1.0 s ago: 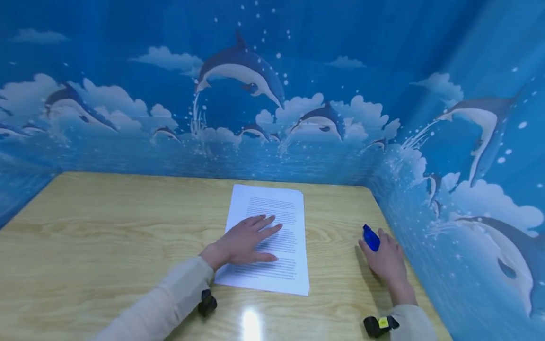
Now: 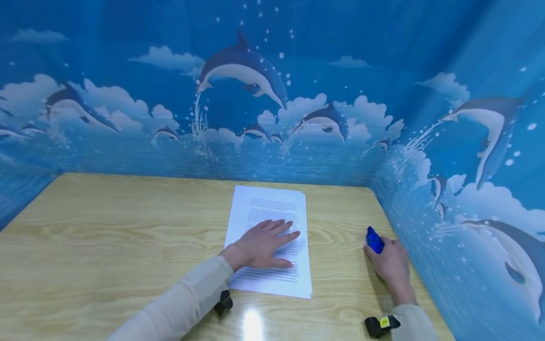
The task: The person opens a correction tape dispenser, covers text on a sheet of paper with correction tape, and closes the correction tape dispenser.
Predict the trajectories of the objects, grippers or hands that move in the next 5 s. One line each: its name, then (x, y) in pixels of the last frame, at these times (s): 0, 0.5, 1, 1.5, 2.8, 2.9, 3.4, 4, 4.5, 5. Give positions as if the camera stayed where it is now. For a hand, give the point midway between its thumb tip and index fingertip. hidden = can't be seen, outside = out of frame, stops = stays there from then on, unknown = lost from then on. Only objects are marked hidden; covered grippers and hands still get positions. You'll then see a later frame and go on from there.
blue correction tape dispenser: (376, 242) (372, 235) (352, 228) (316, 226) (295, 224) (294, 226) (289, 230) (293, 232) (296, 232) (299, 234)
left hand: (296, 249) (285, 242) (262, 229) (246, 227) (243, 226) (249, 226) (273, 232) (276, 242) (281, 242) (249, 223)
right hand: (374, 243) (371, 236) (351, 228) (314, 226) (302, 219) (301, 220) (296, 223) (300, 224) stops

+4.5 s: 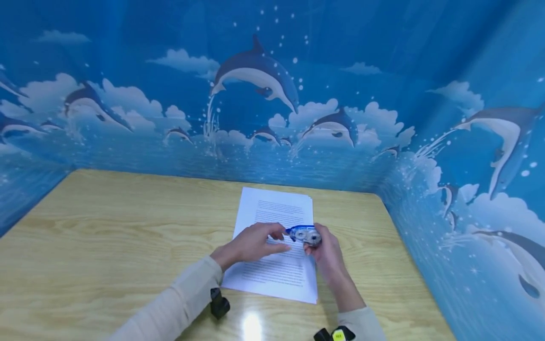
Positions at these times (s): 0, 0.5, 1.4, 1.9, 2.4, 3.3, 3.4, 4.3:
blue correction tape dispenser: (305, 235) (307, 237) (312, 233) (308, 208) (287, 197) (276, 195) stops
left hand: (288, 245) (257, 224) (251, 224) unknown
right hand: (310, 227) (311, 229) (317, 225) (308, 200) (287, 192) (272, 189) stops

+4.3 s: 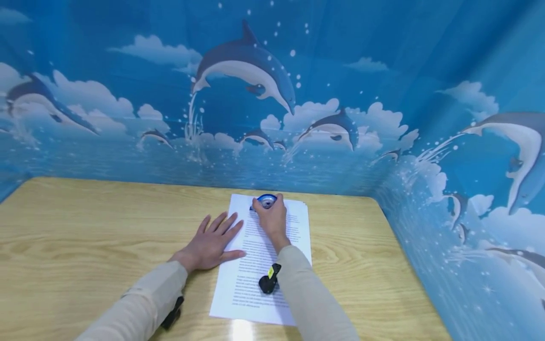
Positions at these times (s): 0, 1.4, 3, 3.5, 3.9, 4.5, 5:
blue correction tape dispenser: (266, 202) (269, 202) (280, 205) (284, 205) (286, 206) (291, 207) (295, 208)
right hand: (261, 197) (263, 199) (274, 202) (279, 202) (281, 203) (287, 204) (291, 204)

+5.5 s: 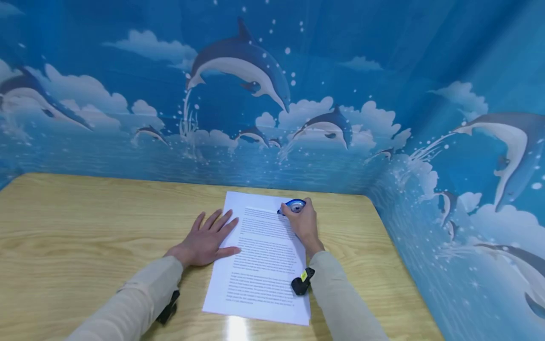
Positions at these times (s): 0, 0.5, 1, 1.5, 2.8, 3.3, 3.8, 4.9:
blue correction tape dispenser: (295, 207) (299, 208) (304, 208) (309, 210) (315, 211) (315, 216) (301, 229) (279, 255)
right hand: (290, 203) (295, 204) (299, 205) (305, 206) (320, 203) (320, 207) (309, 221) (288, 247)

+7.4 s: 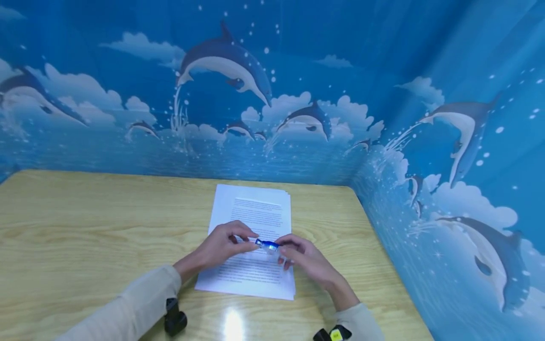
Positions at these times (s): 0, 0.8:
blue correction tape dispenser: (269, 245) (339, 229)
left hand: (257, 242) (293, 246)
right hand: (277, 246) (335, 228)

